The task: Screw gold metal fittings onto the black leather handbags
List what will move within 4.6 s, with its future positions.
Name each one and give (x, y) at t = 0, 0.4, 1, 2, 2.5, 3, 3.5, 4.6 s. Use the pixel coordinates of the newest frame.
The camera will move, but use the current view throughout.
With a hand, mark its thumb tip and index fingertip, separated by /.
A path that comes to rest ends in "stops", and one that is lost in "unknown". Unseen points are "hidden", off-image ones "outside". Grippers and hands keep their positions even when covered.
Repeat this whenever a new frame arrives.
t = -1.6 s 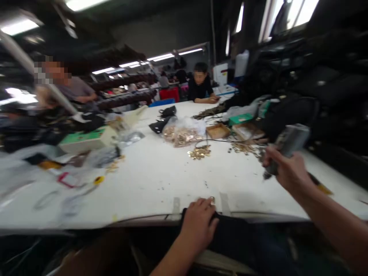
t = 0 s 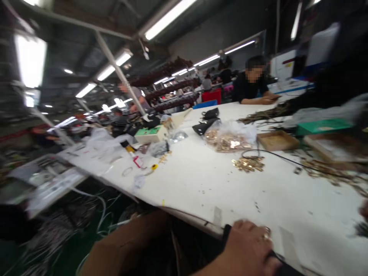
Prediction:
grey electric screwdriver: hidden (323, 203) (293, 205) (301, 210) (305, 207) (288, 192) (273, 188) outside
black leather handbag: (276, 268) outside outside outside outside outside outside outside
left hand: (277, 267)/(268, 250) (278, 264)/(270, 246) (271, 250)/(271, 241) (271, 248)/(271, 240) (272, 249)/(269, 239) (271, 250)/(269, 239) (270, 248)/(267, 239) (260, 241)/(269, 238)

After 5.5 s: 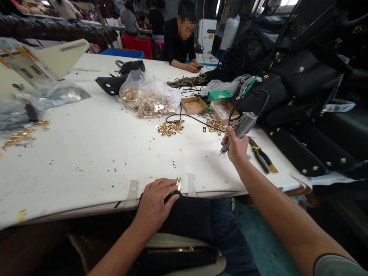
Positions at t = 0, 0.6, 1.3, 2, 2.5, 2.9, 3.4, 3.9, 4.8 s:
grey electric screwdriver: (239, 132) (219, 146) (195, 156) (194, 157) (190, 158) (194, 162) (201, 161) (193, 164) (180, 161)
black leather handbag: (184, 230) (182, 237) stops
right hand: (227, 128)/(227, 136) (210, 138)/(210, 148) (186, 151)/(187, 160) (178, 158)/(181, 167) (171, 164)/(177, 173) (175, 165)/(181, 174) (187, 159)/(190, 169) (171, 171)/(177, 179) (160, 173)/(172, 182)

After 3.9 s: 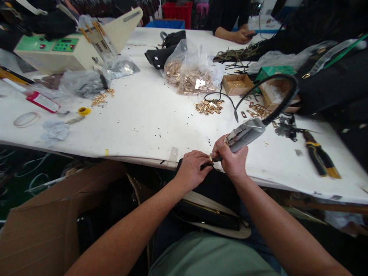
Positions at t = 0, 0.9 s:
grey electric screwdriver: (240, 138) (226, 134)
right hand: (216, 140)/(218, 150) (205, 140)/(213, 152)

